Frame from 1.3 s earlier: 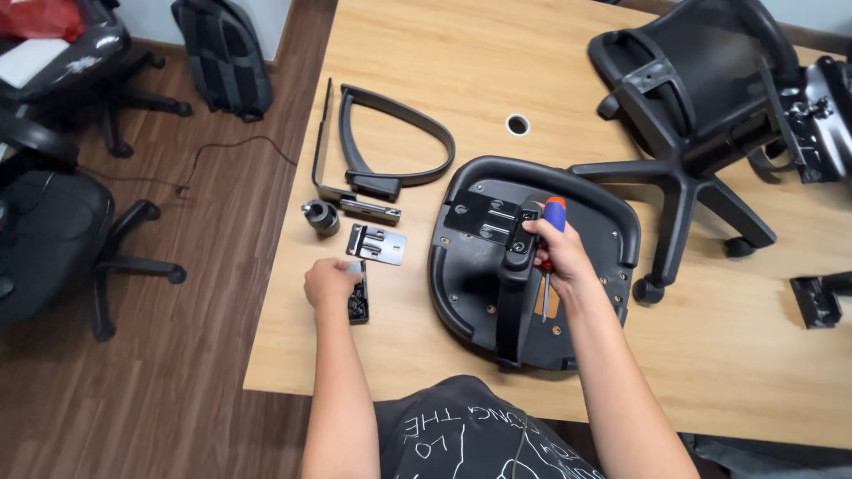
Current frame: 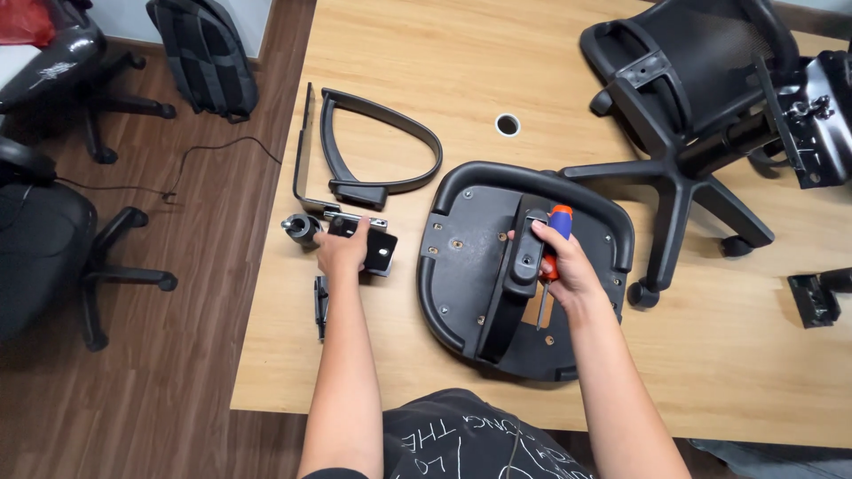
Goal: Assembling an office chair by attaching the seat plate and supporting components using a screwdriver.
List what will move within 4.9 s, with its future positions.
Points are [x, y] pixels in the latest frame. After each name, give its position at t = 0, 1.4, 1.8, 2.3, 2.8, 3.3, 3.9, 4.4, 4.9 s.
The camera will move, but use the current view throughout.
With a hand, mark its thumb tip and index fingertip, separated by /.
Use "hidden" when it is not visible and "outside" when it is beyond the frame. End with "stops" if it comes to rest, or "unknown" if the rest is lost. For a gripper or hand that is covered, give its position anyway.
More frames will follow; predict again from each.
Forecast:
blue and orange screwdriver: [554, 250] [558, 221] [564, 212] [508, 215] [491, 209] [493, 207] [500, 224] [536, 280] [554, 248]
black chair seat: [524, 270] [524, 270] [524, 270] [524, 270] [524, 270] [524, 270] [524, 270] [504, 271] [514, 292]
black loop armrest: [513, 282] [546, 172] [482, 111] [389, 110] [382, 105] [393, 96] [407, 63] [418, 85] [418, 85]
left hand: [369, 217]/[330, 239] [535, 262]/[541, 218] [479, 216]/[475, 161] [369, 180]/[387, 156] [368, 176]/[383, 155] [392, 173]/[403, 152] [414, 150]/[411, 124] [432, 211]/[410, 211] [427, 244]/[411, 243]
right hand: [536, 225]/[526, 226] [527, 222]/[533, 179] [539, 195]/[542, 169] [485, 201]/[486, 190] [468, 195]/[471, 188] [470, 195]/[473, 188] [484, 208]/[488, 198] [528, 262]/[536, 256] [549, 234]/[556, 222]

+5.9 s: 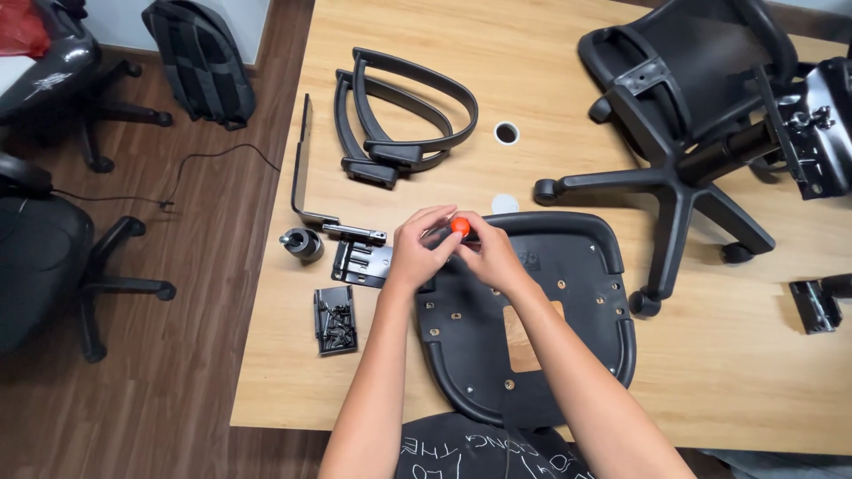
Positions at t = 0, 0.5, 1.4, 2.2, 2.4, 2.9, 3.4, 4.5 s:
left hand: [456, 235]/[454, 207] [458, 231]/[464, 213] [458, 234]/[470, 217] [457, 234]/[468, 218] [455, 235]/[469, 218] [454, 237]/[469, 221] [467, 236]/[447, 228] [454, 234]/[472, 215]
right hand: [456, 243]/[455, 216] [457, 239]/[457, 220] [455, 236]/[468, 228] [453, 238]/[466, 229] [452, 238]/[465, 229] [452, 236]/[467, 229] [448, 251]/[447, 225] [454, 245]/[450, 188]

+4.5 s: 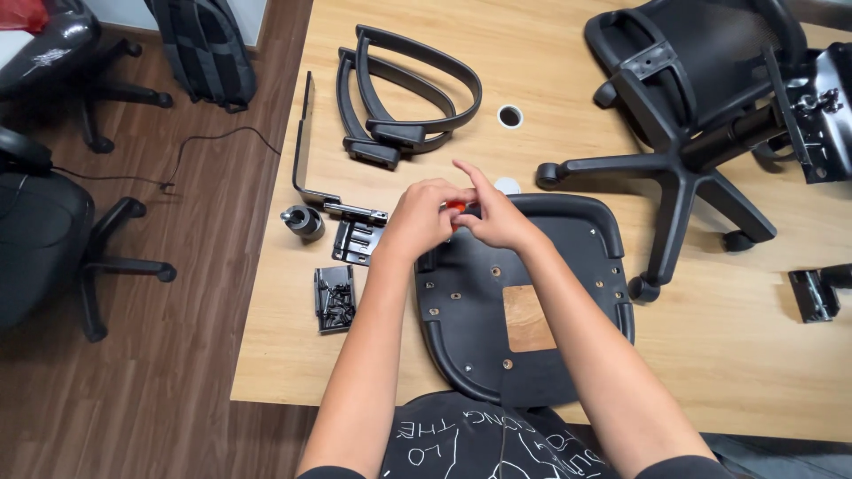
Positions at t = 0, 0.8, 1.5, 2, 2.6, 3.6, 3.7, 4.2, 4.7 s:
left hand: [455, 212]/[473, 193] [467, 209]/[456, 188] [463, 202]/[439, 198] [462, 207]/[455, 193] [456, 207]/[457, 189] [459, 211]/[454, 190] [448, 214]/[468, 194] [459, 201]/[439, 193] [465, 204]/[441, 200]
right hand: [455, 225]/[452, 167] [452, 211]/[468, 178] [461, 215]/[453, 178] [445, 219]/[459, 170] [447, 226]/[452, 167] [457, 216]/[451, 163] [457, 220]/[450, 158] [461, 217]/[447, 161] [445, 222]/[454, 165]

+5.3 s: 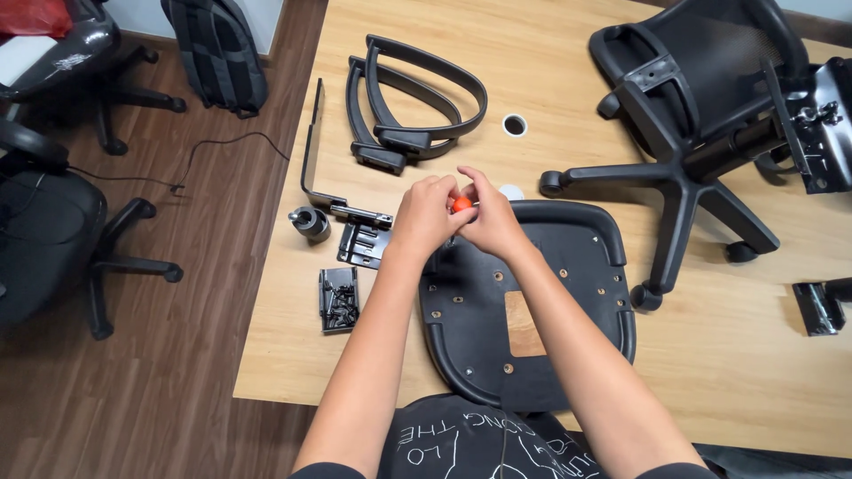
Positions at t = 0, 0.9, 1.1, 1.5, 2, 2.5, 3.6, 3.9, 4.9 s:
blue and orange screwdriver: [461, 209] [474, 209] [476, 204] [484, 204] [508, 216] [513, 224] [535, 231] [588, 230] [649, 221]
black chair seat: [527, 305] [527, 305] [527, 305] [527, 305] [527, 305] [527, 305] [535, 307] [525, 300] [583, 301]
small silver screw: hidden [449, 242] [445, 238] [382, 252] hidden hidden hidden hidden hidden
left hand: [471, 212]/[454, 199] [451, 249]/[452, 238] [445, 241]/[445, 230] [381, 253]/[381, 248] [409, 240]/[407, 237] [458, 271]/[450, 242] [452, 263]/[442, 259] [475, 250]/[479, 238] [664, 223]/[674, 207]
right hand: [452, 227]/[459, 168] [480, 217]/[482, 156] [480, 211]/[492, 148] [490, 202]/[518, 151] [517, 205]/[547, 174] [522, 213]/[549, 183] [546, 220]/[567, 196] [598, 221]/[615, 211] [637, 226]/[644, 210]

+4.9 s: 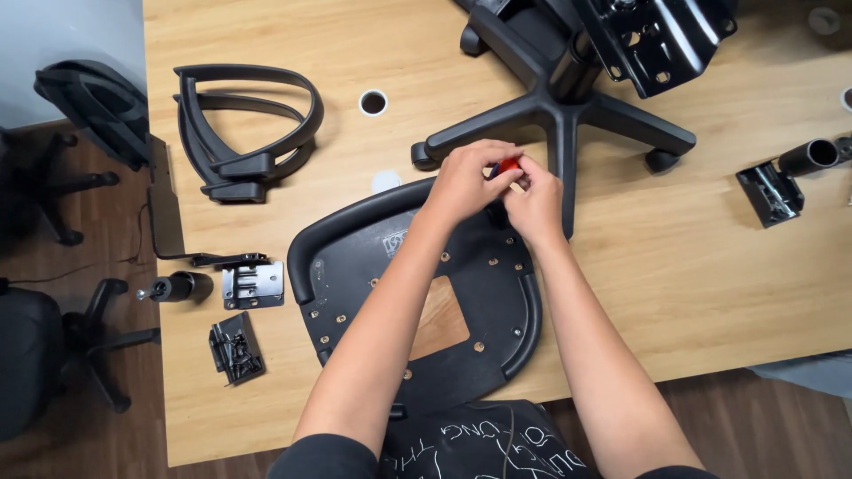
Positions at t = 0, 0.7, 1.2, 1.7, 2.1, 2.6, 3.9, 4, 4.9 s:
blue and orange screwdriver: [505, 170] [502, 172] [500, 166] [496, 171] [489, 173] [508, 170] [496, 165] [493, 165] [485, 169]
left hand: [513, 171]/[520, 148] [516, 172]/[509, 160] [513, 165]/[505, 152] [498, 171]/[508, 159] [503, 168]/[487, 157] [511, 174]/[519, 162] [511, 164]/[492, 157] [507, 160]/[484, 153] [497, 166]/[476, 157]
right hand: [501, 178]/[503, 157] [502, 175]/[504, 160] [498, 173]/[507, 165] [489, 184]/[498, 158] [496, 182]/[490, 160] [494, 172]/[502, 159] [486, 175]/[497, 163] [483, 174]/[493, 163] [485, 183]/[488, 157]

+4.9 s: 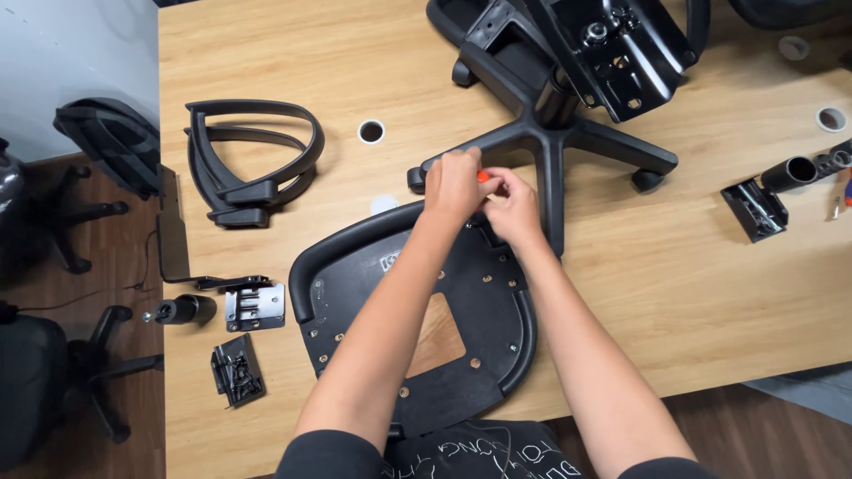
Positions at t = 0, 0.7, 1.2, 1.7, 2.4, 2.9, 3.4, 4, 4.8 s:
left hand: [494, 179]/[473, 171] [505, 179]/[474, 166] [485, 193]/[500, 174] [506, 194]/[508, 171] [499, 170]/[483, 165] [500, 184]/[496, 168] [499, 197]/[516, 176] [490, 194]/[510, 170] [497, 199]/[510, 172]
right hand: [484, 196]/[485, 171] [485, 196]/[489, 181] [484, 197]/[488, 172] [491, 204]/[503, 147] [488, 206]/[493, 155] [480, 205]/[497, 163] [499, 200]/[510, 142] [492, 203]/[502, 162] [494, 205]/[502, 152]

